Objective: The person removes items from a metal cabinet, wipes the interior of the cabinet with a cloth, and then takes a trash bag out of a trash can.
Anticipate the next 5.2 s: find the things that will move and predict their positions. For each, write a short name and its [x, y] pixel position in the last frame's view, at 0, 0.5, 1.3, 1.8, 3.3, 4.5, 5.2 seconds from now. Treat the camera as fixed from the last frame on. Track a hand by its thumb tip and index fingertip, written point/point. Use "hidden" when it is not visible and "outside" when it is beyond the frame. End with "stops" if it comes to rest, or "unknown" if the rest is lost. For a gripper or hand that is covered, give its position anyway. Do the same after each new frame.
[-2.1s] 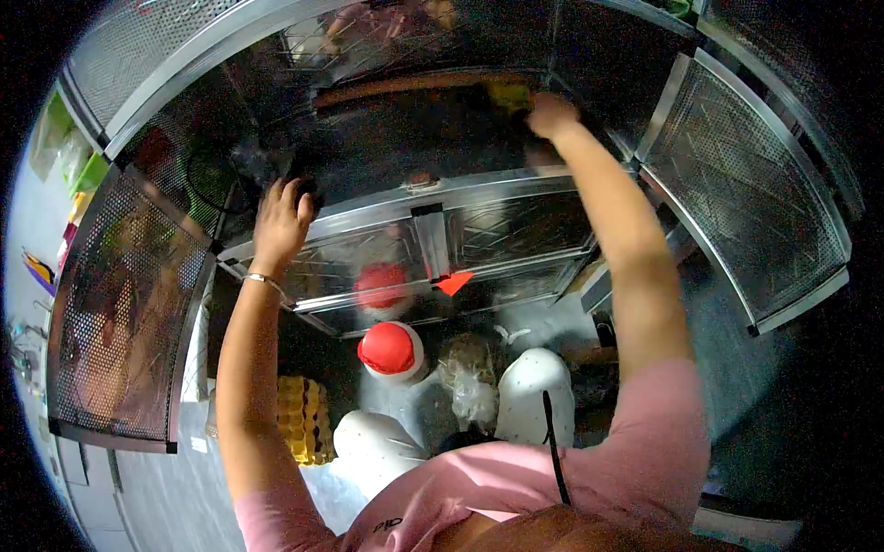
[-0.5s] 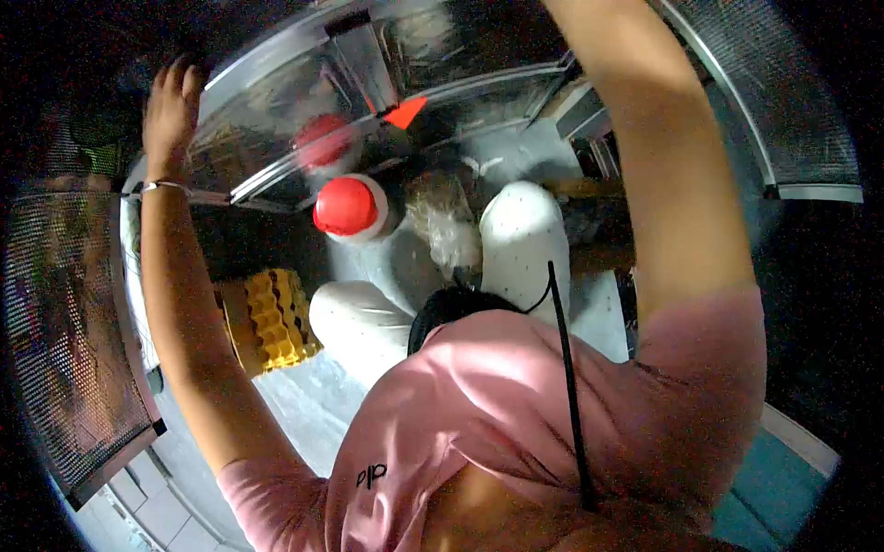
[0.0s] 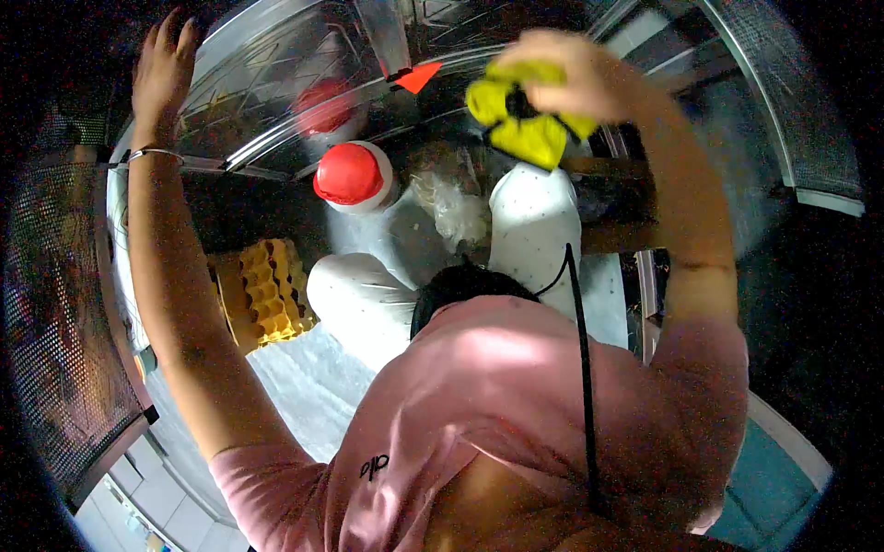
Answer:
yellow and black cleaning cloth: [525, 116] [563, 124] [634, 194] [651, 266] hidden hidden hidden
clear plastic bag of dried goods: [449, 196] [449, 196] [460, 171] [449, 174] [477, 140] [555, 174] [501, 161]
open cardboard box: [615, 204] [615, 204] [615, 204] [615, 204] hidden hidden [503, 175]
left hand: [181, 39]/[181, 8] [428, 194]/[444, 162] [462, 193]/[470, 184] [425, 130]/[417, 125] [451, 68]/[459, 78] [517, 183]/[544, 142] [369, 206]/[362, 182]
right hand: [531, 88]/[502, 59] [594, 116]/[584, 110] [658, 197]/[648, 191] [683, 244]/[663, 241] unknown

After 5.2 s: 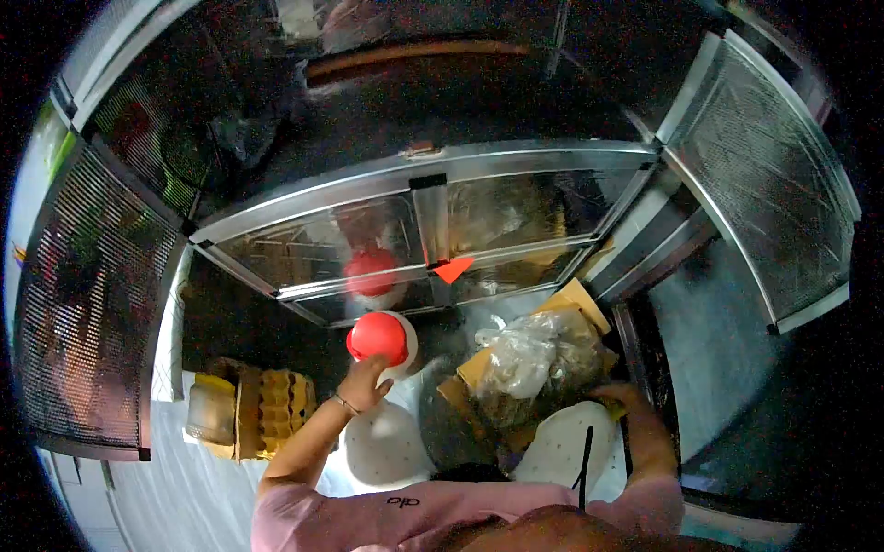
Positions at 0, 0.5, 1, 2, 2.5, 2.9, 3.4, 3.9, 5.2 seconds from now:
yellow and black cleaning cloth: hidden hidden [563, 455] hidden hidden hidden hidden hidden [765, 531]
left hand: [389, 377]/[388, 354] [390, 470]/[400, 447] [406, 532]/[413, 507] outside outside outside unknown

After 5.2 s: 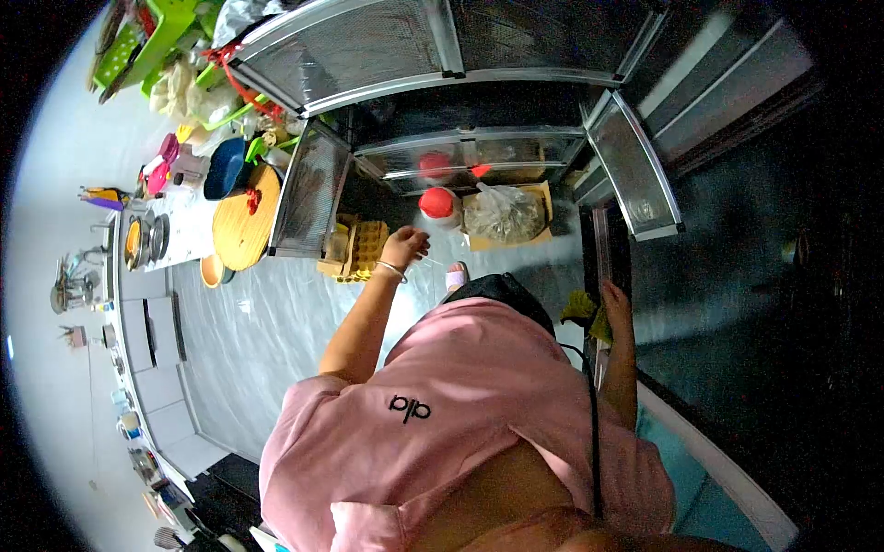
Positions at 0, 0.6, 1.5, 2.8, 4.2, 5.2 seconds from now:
yellow and black cleaning cloth: [586, 315] hidden hidden [245, 308] [193, 375] [167, 301]
left hand: [422, 229]/[425, 231] outside outside [240, 334]/[238, 321] [176, 395]/[174, 387] [183, 387]/[187, 388]
right hand: [603, 284]/[602, 276] [608, 314]/[607, 301] [583, 282]/[581, 275] [237, 266]/[226, 269] [188, 361]/[178, 365] [159, 294]/[159, 289]

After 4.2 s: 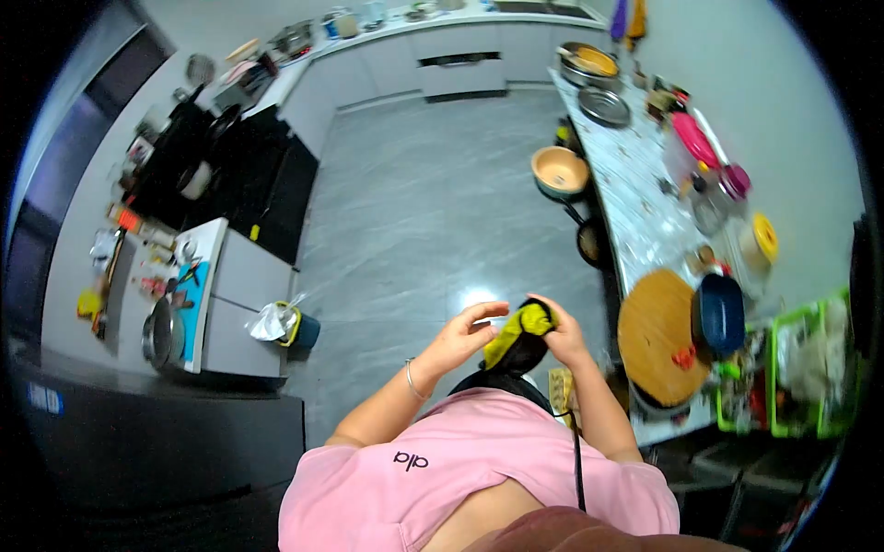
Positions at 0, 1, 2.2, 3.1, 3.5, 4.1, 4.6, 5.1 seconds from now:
yellow and black cleaning cloth: [518, 335] [582, 185] hidden hidden hidden hidden hidden hidden
left hand: [495, 327]/[503, 304] [447, 203]/[443, 202] [456, 204]/[446, 210] [346, 302]/[339, 309] [314, 297]/[308, 310] [271, 323]/[262, 331] [258, 319]/[249, 319] [278, 321]/[277, 325]
right hand: [542, 325]/[534, 295] [594, 172]/[598, 167] [603, 161]/[611, 153] [475, 193]/[473, 197] [378, 188]/[381, 187] [274, 273]/[275, 275] [299, 295]/[292, 296] [276, 313]/[278, 313]

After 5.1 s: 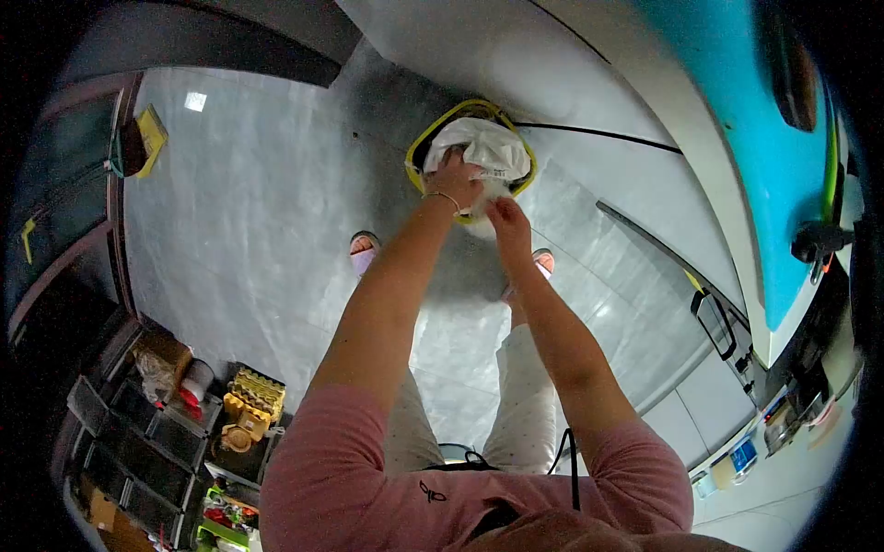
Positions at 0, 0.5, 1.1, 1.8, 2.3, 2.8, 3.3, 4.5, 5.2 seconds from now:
dark teal trash can: [471, 163] [472, 163] [453, 202] stops
yellow trash can rim ring: [471, 160] [468, 159] [453, 202] [456, 215] [482, 227] [504, 222] [551, 216] [522, 212] [522, 212]
black trash bag with white waste: [477, 156] [470, 155] [448, 198] [445, 196] [444, 197] [444, 197] [447, 195] [448, 201] [451, 202]
left hand: [476, 180]/[473, 159] [414, 165]/[411, 148] [420, 239]/[409, 231] [435, 245]/[423, 247] [467, 257]/[455, 260] [474, 241]/[466, 233] [461, 216]/[467, 192] [452, 222]/[449, 208] [453, 225]/[448, 203]
right hand: [488, 203]/[491, 197] [459, 162]/[471, 147] [442, 213]/[441, 199] [442, 213]/[437, 195] [471, 230]/[470, 217] [499, 221]/[479, 223] [533, 233]/[533, 228] [486, 140]/[486, 120] [453, 132]/[457, 122]

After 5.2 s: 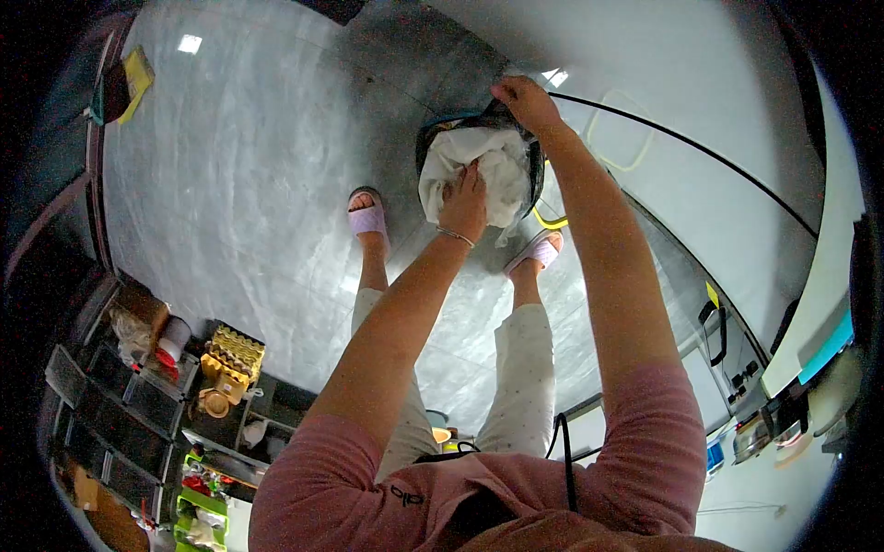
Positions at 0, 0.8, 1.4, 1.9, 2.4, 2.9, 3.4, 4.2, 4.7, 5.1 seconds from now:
left hand: [480, 194]/[477, 169] [480, 195]/[476, 171] [480, 193]/[477, 170] [481, 195]/[476, 172] [462, 214]/[466, 190] [409, 163]/[408, 151] [410, 193]/[407, 204] [493, 185]/[487, 179] [477, 179]/[486, 186] [485, 201]/[493, 212]
right hand: [496, 92]/[500, 80] [538, 139]/[535, 117] [558, 186]/[558, 179] [545, 211]/[544, 205] [458, 186]/[462, 176] [460, 198]/[462, 186] [460, 197]/[465, 186] [479, 210]/[478, 189] [514, 246]/[511, 221] [529, 197]/[536, 183]

